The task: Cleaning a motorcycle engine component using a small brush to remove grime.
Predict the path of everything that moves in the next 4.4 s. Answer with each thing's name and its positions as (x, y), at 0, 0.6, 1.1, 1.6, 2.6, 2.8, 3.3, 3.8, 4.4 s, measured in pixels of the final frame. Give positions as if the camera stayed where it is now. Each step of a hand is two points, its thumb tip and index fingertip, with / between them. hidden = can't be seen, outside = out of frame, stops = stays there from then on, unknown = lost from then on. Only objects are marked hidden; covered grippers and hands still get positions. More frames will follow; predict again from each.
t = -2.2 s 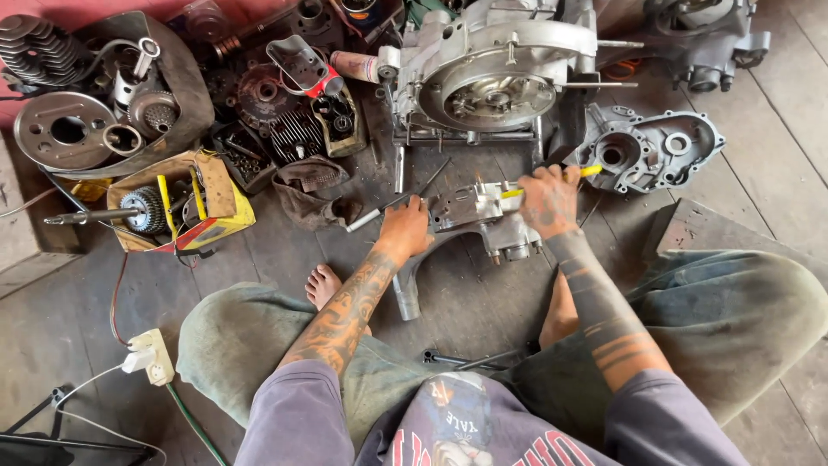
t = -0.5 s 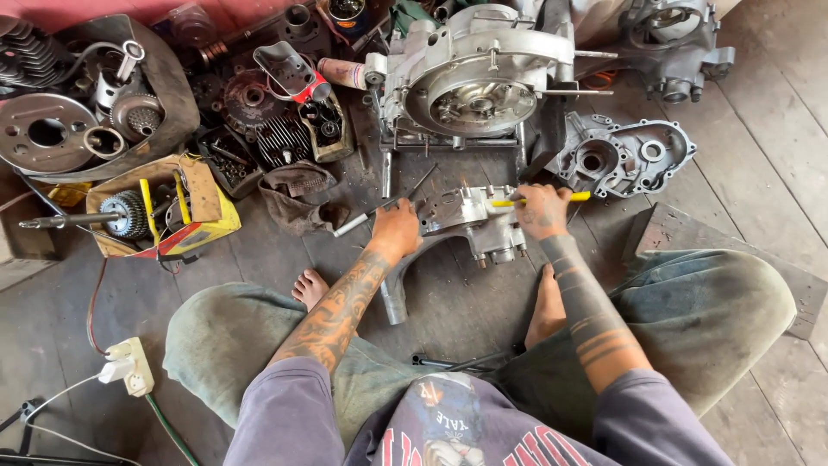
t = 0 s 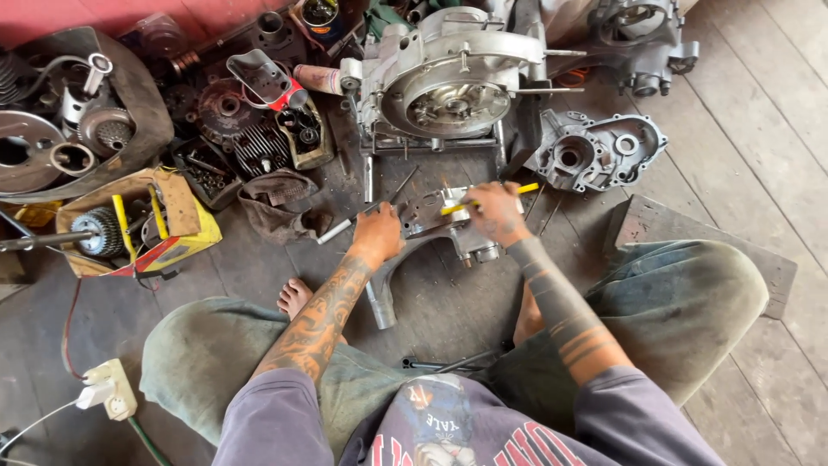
small yellow brush: (489, 199) (512, 193) (480, 203) (514, 199) (520, 203) (500, 205) (526, 192) (501, 197) (503, 199)
right hand: (472, 208)/(469, 206) (487, 203)/(484, 199) (465, 208)/(463, 202) (487, 205)/(484, 198) (494, 206)/(492, 199) (485, 208)/(484, 201) (502, 193)/(498, 188) (478, 192)/(477, 187) (480, 196)/(478, 189)

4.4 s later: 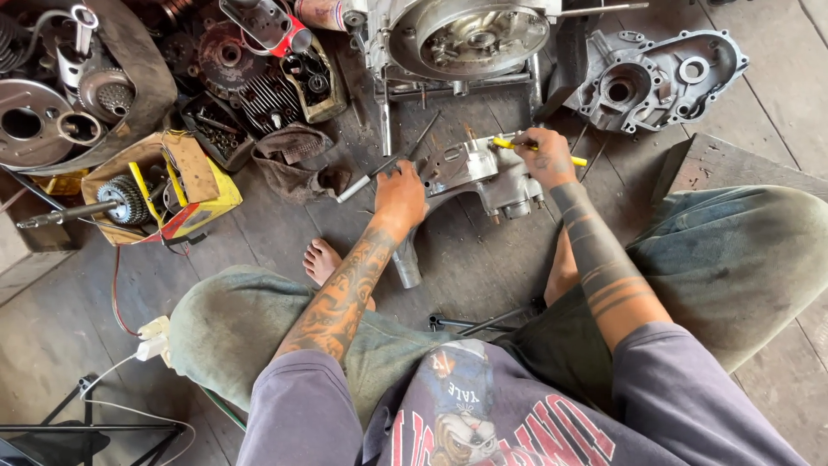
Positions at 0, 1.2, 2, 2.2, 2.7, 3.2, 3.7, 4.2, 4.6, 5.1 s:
small yellow brush: (538, 151) (523, 159) (526, 168) (518, 167) (537, 164) (538, 170) (533, 164) (544, 159) (542, 165) (551, 160)
right hand: (511, 149)/(509, 140) (510, 152)/(509, 146) (506, 162)/(506, 153) (498, 157)/(499, 148) (512, 157)/(512, 147) (515, 161)/(514, 153) (513, 161)/(513, 151) (516, 160)/(515, 152) (523, 163)/(520, 156) (528, 160)/(526, 155)

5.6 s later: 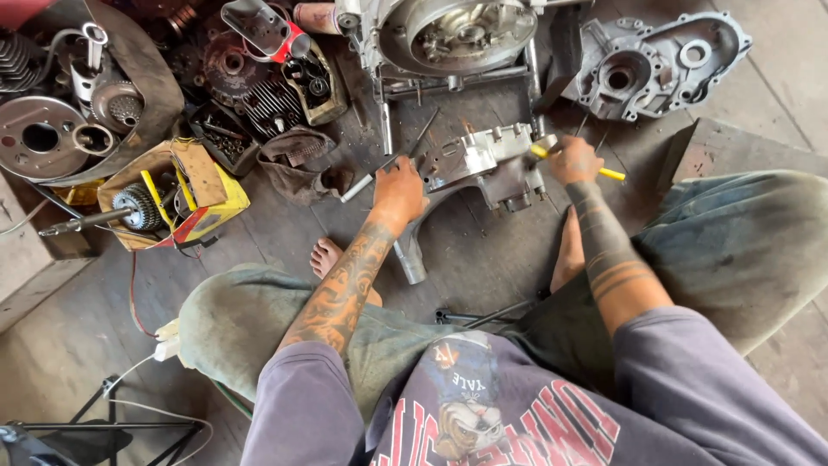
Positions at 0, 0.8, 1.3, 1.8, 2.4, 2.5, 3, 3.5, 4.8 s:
small yellow brush: (577, 163) (541, 156) (563, 164) (550, 169) (516, 222) (531, 205) (550, 174) (542, 164) (555, 173)
right hand: (545, 150)/(544, 143) (535, 154)/(537, 149) (555, 154)/(546, 147) (538, 167)/(537, 156) (513, 200)/(506, 198) (524, 189)/(516, 184) (547, 168)/(545, 158) (534, 168)/(533, 160) (550, 164)/(546, 153)

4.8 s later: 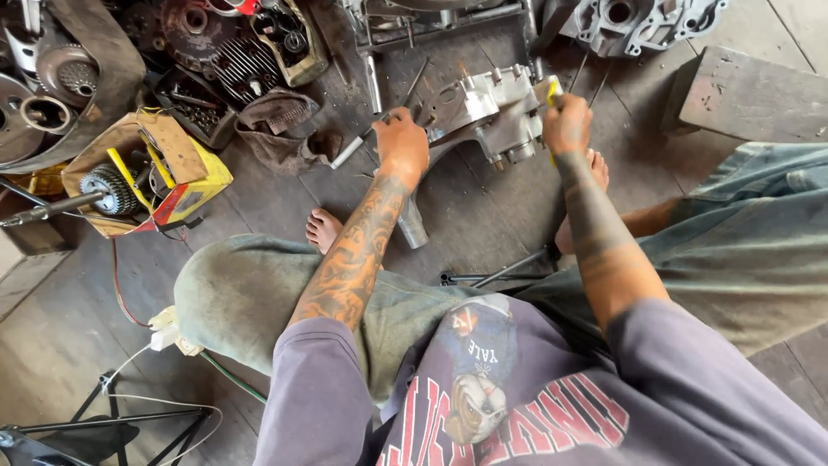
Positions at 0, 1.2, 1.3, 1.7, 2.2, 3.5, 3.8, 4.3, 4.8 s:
small yellow brush: (554, 119) (529, 127) (536, 119) (537, 111) (541, 136) (529, 167) (529, 123) (525, 151) (515, 178)
left hand: (425, 151)/(404, 135) (426, 157)/(404, 137) (450, 151)/(429, 135) (636, 175)/(617, 200) (429, 169)/(419, 112) (427, 167)/(426, 106) stops
right hand: (548, 110)/(543, 98) (529, 135)/(523, 127) (533, 126)/(529, 116) (564, 159)/(578, 144) (534, 126)/(537, 119) (525, 156)/(521, 147) (521, 130)/(518, 115) (520, 147)/(518, 142) (511, 171)/(508, 159)

